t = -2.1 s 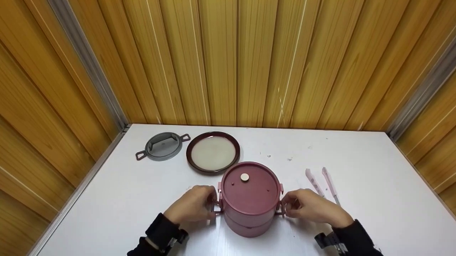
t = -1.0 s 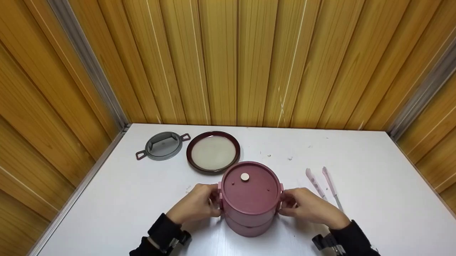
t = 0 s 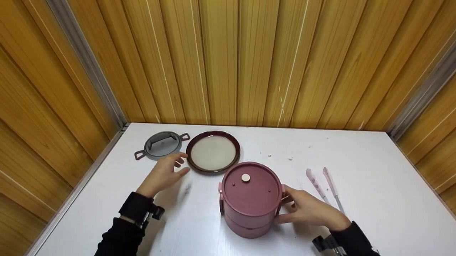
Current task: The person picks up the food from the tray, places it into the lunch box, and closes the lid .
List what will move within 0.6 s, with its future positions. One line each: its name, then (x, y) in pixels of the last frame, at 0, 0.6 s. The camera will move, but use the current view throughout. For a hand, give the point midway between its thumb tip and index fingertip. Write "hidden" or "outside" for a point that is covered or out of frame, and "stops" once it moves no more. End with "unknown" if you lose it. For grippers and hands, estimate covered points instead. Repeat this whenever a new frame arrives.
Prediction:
left hand: (192, 166) (169, 142)

